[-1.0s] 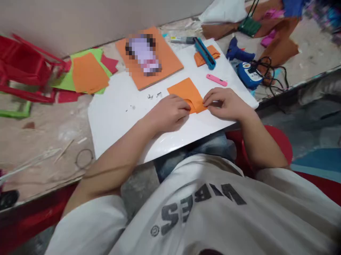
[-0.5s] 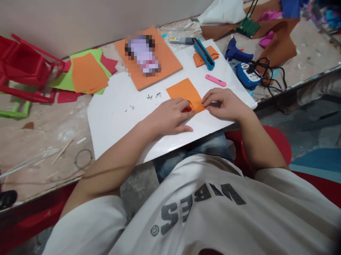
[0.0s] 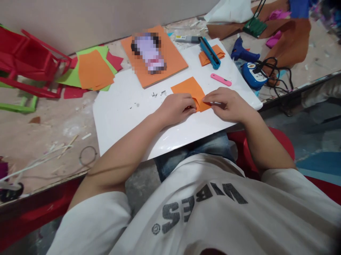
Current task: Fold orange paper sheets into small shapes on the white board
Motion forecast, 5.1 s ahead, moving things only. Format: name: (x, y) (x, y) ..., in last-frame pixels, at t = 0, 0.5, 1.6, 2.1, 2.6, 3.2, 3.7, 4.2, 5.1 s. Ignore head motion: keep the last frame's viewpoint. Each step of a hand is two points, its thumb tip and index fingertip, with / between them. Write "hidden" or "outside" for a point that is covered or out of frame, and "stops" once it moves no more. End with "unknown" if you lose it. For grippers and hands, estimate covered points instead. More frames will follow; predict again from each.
partly folded orange paper sheet: (192, 94) (191, 92) (194, 94) (191, 92) (161, 64) (163, 92) (170, 90) (172, 91) (165, 86)
left hand: (194, 109)/(194, 111) (193, 109)/(193, 104) (195, 112)/(197, 104) (192, 100)/(196, 105) (144, 55)/(157, 58) (156, 65)/(157, 73) (162, 72)/(159, 66) (167, 73)/(164, 78) (159, 59)/(166, 65)
right hand: (212, 107)/(198, 104) (202, 122)/(193, 102) (211, 117)/(209, 108) (206, 102)/(201, 100) (165, 46)/(166, 52) (158, 63)/(167, 70) (162, 61)/(167, 69) (164, 54)/(167, 67) (171, 59)/(167, 65)

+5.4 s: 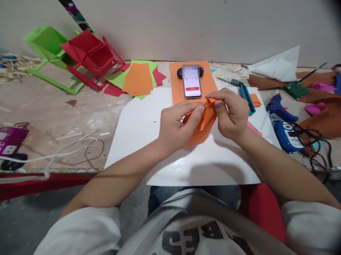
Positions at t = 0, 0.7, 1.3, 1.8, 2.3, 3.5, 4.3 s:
partly folded orange paper sheet: (202, 124) (203, 127) (206, 130) (207, 131) (207, 132) (206, 134) (209, 134)
left hand: (212, 106)/(207, 110) (209, 106)/(206, 109) (213, 110)/(207, 120) (220, 116)/(209, 122) (220, 115)/(208, 125) (213, 114)/(206, 120) (218, 115)/(202, 125)
right hand: (215, 103)/(201, 99) (216, 100)/(206, 106) (216, 101)/(206, 107) (215, 104)/(205, 107) (215, 102)/(204, 106) (203, 105)/(203, 111) (208, 102)/(204, 109)

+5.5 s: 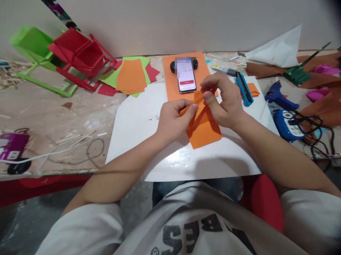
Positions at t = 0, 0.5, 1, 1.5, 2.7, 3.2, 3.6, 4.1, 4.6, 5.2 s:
partly folded orange paper sheet: (203, 123) (202, 115) (203, 115) (202, 118) (199, 130) (198, 131) (198, 128) stops
left hand: (205, 102)/(195, 114) (195, 95)/(190, 108) (195, 95)/(191, 107) (199, 97)/(192, 109) (199, 109)/(192, 119) (198, 112)/(191, 121) (197, 110)/(191, 118) (195, 107)/(189, 115) (202, 114)/(180, 122) (199, 115)/(179, 120)
right hand: (203, 93)/(196, 88) (199, 97)/(200, 94) (198, 94)/(201, 96) (199, 97)/(203, 95) (193, 100)/(201, 101) (193, 100)/(197, 101) (194, 101)/(206, 102) (195, 101)/(208, 104) (191, 105)/(202, 109) (191, 103)/(204, 104)

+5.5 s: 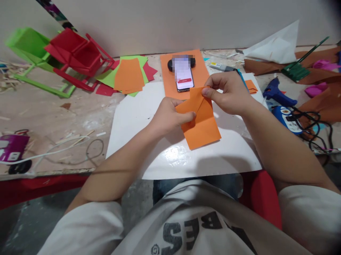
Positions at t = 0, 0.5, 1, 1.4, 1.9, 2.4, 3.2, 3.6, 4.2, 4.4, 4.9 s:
partly folded orange paper sheet: (198, 118) (196, 108) (197, 103) (197, 106) (222, 120) (223, 95) (200, 88) (199, 91) (198, 101) (198, 101) (197, 98)
left hand: (195, 116)/(188, 118) (198, 110)/(193, 111) (194, 106)/(186, 112) (194, 107)/(186, 114) (197, 112)/(197, 99) (201, 97)/(185, 103) (183, 97)/(183, 98) (183, 98)/(184, 99) (189, 100)/(184, 104) (186, 100)/(182, 104) (185, 98)/(182, 105)
right hand: (192, 94)/(207, 95) (199, 78)/(213, 84) (192, 86)/(200, 91) (212, 57)/(219, 73) (200, 85)/(201, 82) unknown

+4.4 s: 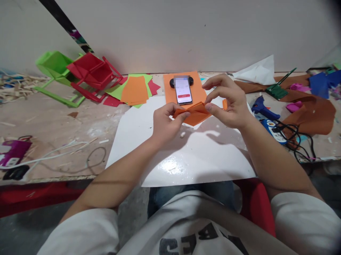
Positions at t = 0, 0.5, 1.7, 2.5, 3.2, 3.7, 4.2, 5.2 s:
partly folded orange paper sheet: (196, 113) (195, 111) (203, 113) (215, 145) (214, 143) (216, 145) (215, 144) (212, 145)
left hand: (185, 112)/(182, 116) (184, 111)/(181, 116) (184, 117)/(181, 106) (194, 138)/(199, 137) (204, 152)/(209, 152) (212, 187)/(215, 157) (209, 179)/(218, 160) (210, 185)/(219, 160)
right hand: (201, 106)/(200, 103) (198, 114)/(193, 104) (204, 102)/(214, 105) (221, 140)/(229, 136) (220, 145)/(230, 126) (221, 155)/(225, 143) (221, 165)/(224, 137) (217, 160)/(215, 136)

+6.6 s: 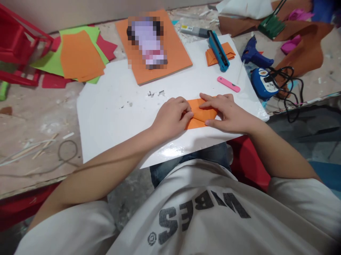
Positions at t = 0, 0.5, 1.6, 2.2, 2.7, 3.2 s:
left hand: (190, 113)/(189, 117) (190, 111)/(188, 115) (206, 143)/(213, 128) (211, 165)/(213, 128) (210, 164)/(214, 126) (200, 122)/(194, 123)
right hand: (202, 123)/(195, 108) (200, 122)/(196, 97) (206, 121)/(202, 94) (210, 114)/(210, 88) (207, 124)/(199, 115) (202, 104)/(210, 94)

